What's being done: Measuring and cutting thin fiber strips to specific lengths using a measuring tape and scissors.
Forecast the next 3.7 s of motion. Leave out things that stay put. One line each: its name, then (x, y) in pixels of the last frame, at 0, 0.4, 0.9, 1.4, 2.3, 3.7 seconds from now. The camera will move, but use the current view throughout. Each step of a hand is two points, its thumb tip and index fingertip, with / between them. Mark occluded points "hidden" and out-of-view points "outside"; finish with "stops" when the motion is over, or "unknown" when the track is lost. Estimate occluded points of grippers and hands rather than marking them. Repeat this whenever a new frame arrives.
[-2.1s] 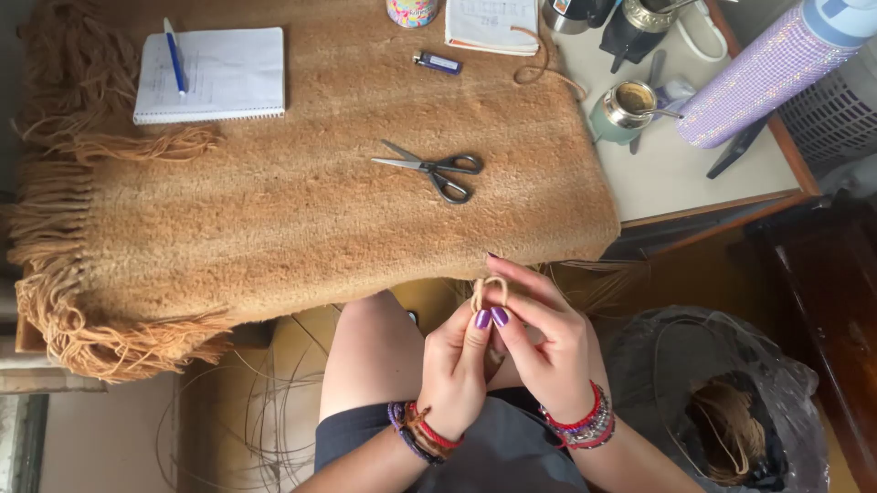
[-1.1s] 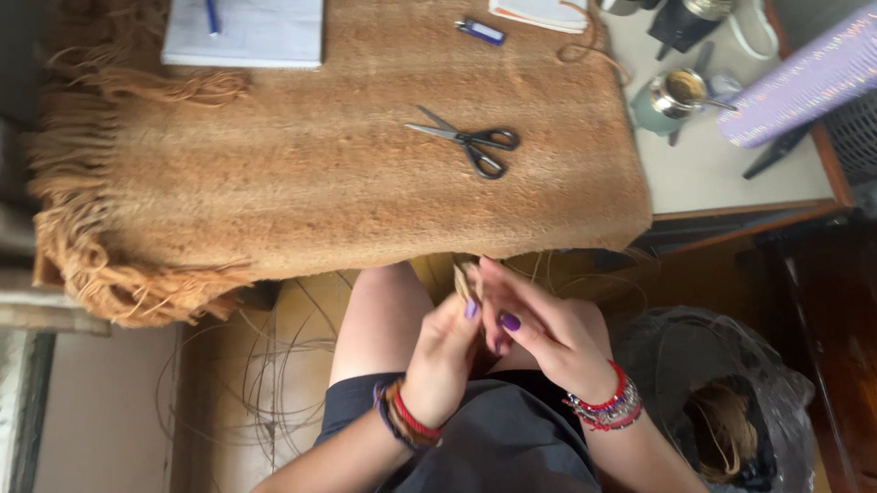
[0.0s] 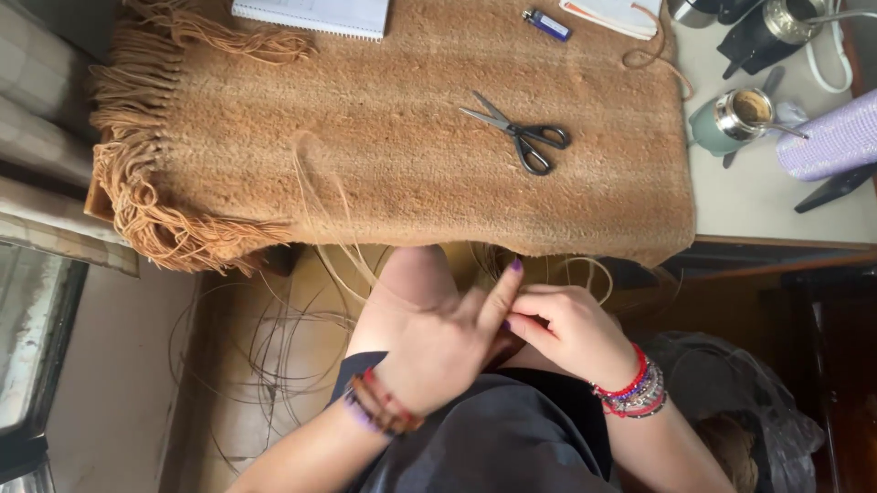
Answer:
thin tan fiber strips: (370, 281) (490, 306) (533, 345) (513, 312) (568, 330) (578, 297)
left hand: (515, 334)/(512, 268) (327, 316)/(347, 299) (506, 357)/(506, 354) (413, 320)/(416, 320) (562, 335)/(557, 333) (585, 303)/(584, 298)
right hand: (505, 319)/(513, 328) (647, 330)/(631, 328) (568, 341)/(567, 352) (615, 325)/(615, 337) (585, 326)/(576, 324) (596, 297)/(595, 305)

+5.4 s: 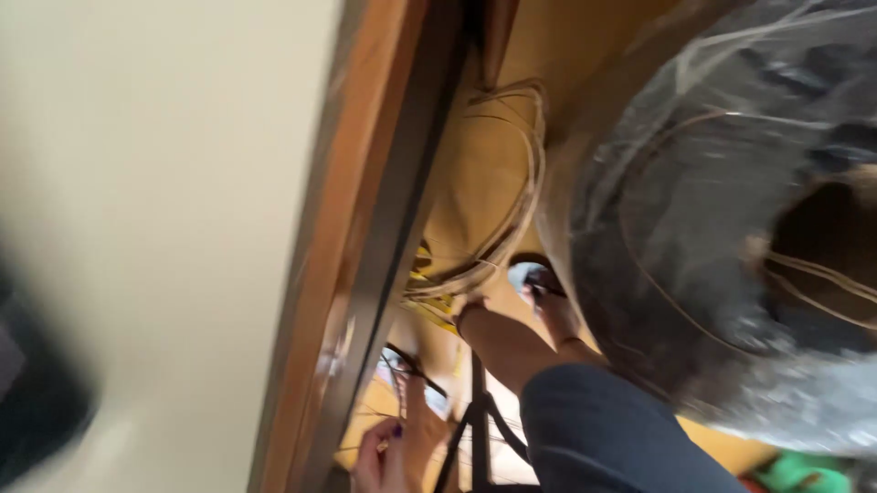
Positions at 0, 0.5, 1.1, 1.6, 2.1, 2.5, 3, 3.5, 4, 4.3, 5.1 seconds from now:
yellow measuring tape: (428, 294) (426, 286) (387, 370) outside outside outside outside outside outside outside outside
thin tan fiber strips: hidden (394, 413) (381, 439) outside hidden outside outside outside outside outside outside
left hand: (399, 433)/(401, 428) (392, 431)/(396, 428) (375, 488)/(381, 478) outside unknown
right hand: (457, 320)/(468, 304) (456, 313)/(459, 296) (409, 483)/(415, 460) unknown

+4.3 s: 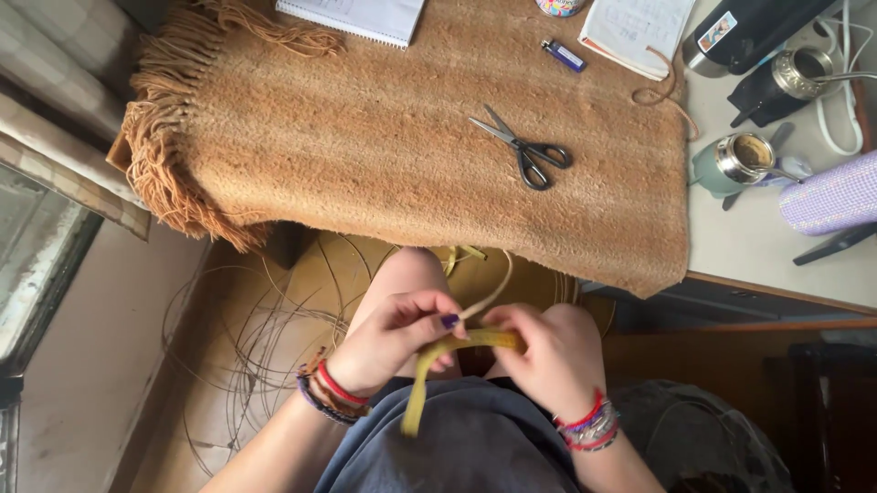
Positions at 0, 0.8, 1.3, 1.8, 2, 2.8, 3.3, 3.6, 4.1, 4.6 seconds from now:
yellow measuring tape: (463, 340) (499, 344) (469, 373) (512, 306) (506, 323) (444, 343) (456, 306) (456, 369) (465, 357) (457, 368)
thin tan fiber strips: (480, 305) (471, 333) (479, 338) (460, 343) (471, 376) (461, 327) (452, 384) (453, 384) (457, 369) (457, 364)
left hand: (450, 318)/(462, 328) (445, 352)/(454, 358) (449, 351)/(458, 354) (429, 364)/(441, 351) (442, 385)/(449, 372) (406, 363)/(418, 358) (426, 391)/(423, 388) (428, 379)/(440, 377) (425, 376)/(429, 378) (424, 373)/(421, 376)
right hand: (493, 343)/(490, 326) (512, 341)/(511, 328) (480, 375)/(476, 352) (524, 338)/(509, 348) (515, 305)/(499, 300) (485, 345)/(472, 357) (488, 339)/(466, 334) (477, 389)/(474, 381) (489, 373)/(493, 366) (487, 369)/(487, 372)

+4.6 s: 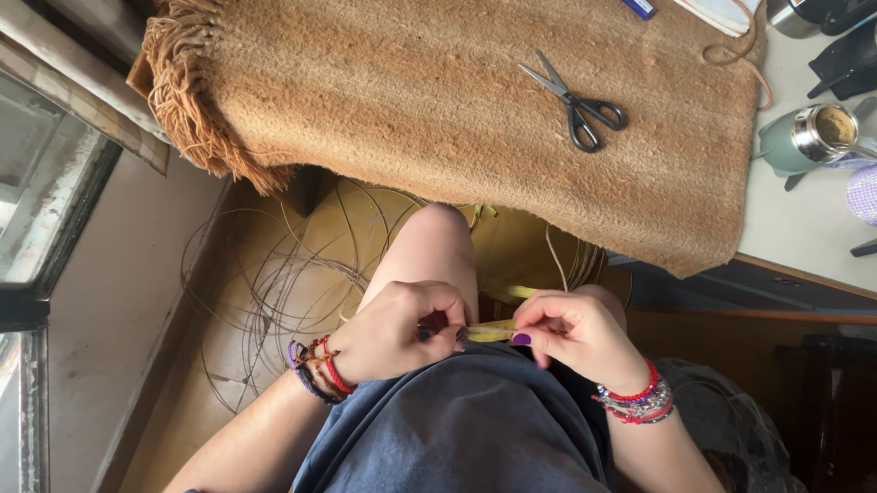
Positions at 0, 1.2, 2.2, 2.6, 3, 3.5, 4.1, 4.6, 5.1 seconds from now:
yellow measuring tape: (491, 331) (507, 289) (466, 312) (523, 330) (524, 326) (491, 330) (443, 338) (495, 350) (492, 347)
thin tan fiber strips: (491, 327) (512, 338) (464, 340) (525, 337) (524, 327) (490, 327) (443, 338) (497, 344) (495, 339)
left hand: (459, 334)/(455, 336) (517, 354)/(501, 348) (370, 302)/(367, 276) (529, 352)/(506, 351) (481, 324)/(457, 333) (417, 319)/(398, 332) (387, 335)/(388, 316) (487, 343)/(476, 349) (483, 342)/(475, 345)
right hand: (518, 335)/(518, 338) (519, 344)/(523, 361) (552, 348)/(553, 367) (534, 347)/(543, 362) (575, 336)/(564, 327) (575, 336)/(557, 340) (523, 339)/(514, 350) (511, 343)/(503, 352) (500, 340)/(499, 346)

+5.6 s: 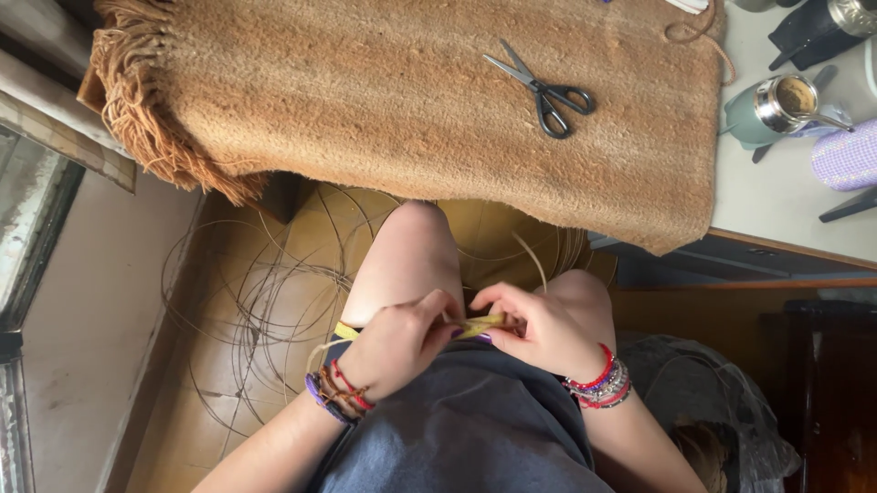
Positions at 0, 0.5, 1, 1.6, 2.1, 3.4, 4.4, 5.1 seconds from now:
black-handled scissors: (537, 86) (537, 86) (537, 86) (537, 86) (537, 86) (583, 161) (487, 302) (551, 154)
yellow measuring tape: (477, 326) (470, 321) (544, 232) (507, 135) outside (421, 61) stops
thin tan fiber strips: (473, 322) (468, 283) (339, 320) (405, 247) (449, 199) (504, 245) (478, 281) (477, 258)
left hand: (454, 334)/(456, 317) (445, 292)/(454, 277) (507, 325)/(501, 309) (511, 159)/(525, 153) (417, 188)/(440, 200) (493, 272)/(525, 246) (467, 292)/(477, 316) (474, 267)/(475, 293)
right hand: (489, 337)/(473, 309) (503, 304)/(476, 271) (658, 232)/(609, 215) (497, 196)/(509, 188) outside (590, 195)/(597, 168) (486, 362)/(482, 331) (541, 205)/(564, 159)

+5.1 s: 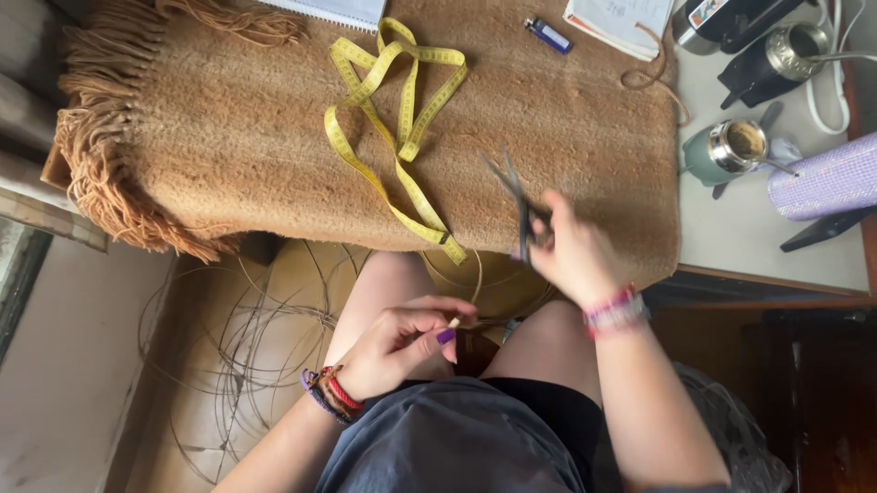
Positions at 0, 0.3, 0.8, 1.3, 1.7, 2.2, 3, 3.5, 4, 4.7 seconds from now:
black-handled scissors: (523, 205) (518, 180) stops
thin tan fiber strips: (455, 323) (460, 328) (468, 326) (470, 342) (464, 344) (473, 325) (463, 354) (481, 304) (481, 315) (479, 297)
left hand: (453, 334)/(456, 358) (449, 340)/(460, 366) (454, 312)/(461, 307) (455, 324)/(462, 326) (363, 288)/(353, 263) (355, 332)/(350, 328) (415, 386)/(405, 314) (365, 333)/(356, 305) (355, 331)/(344, 324) (359, 339)/(345, 321)
right hand: (517, 253)/(537, 207) (534, 240)/(514, 207) (479, 351)/(462, 348) (490, 364)/(465, 377) (546, 369)/(543, 390) (608, 345)/(595, 358) (554, 362)/(548, 370) (608, 351)/(598, 358) (625, 335)/(612, 335) (607, 341)/(601, 342)

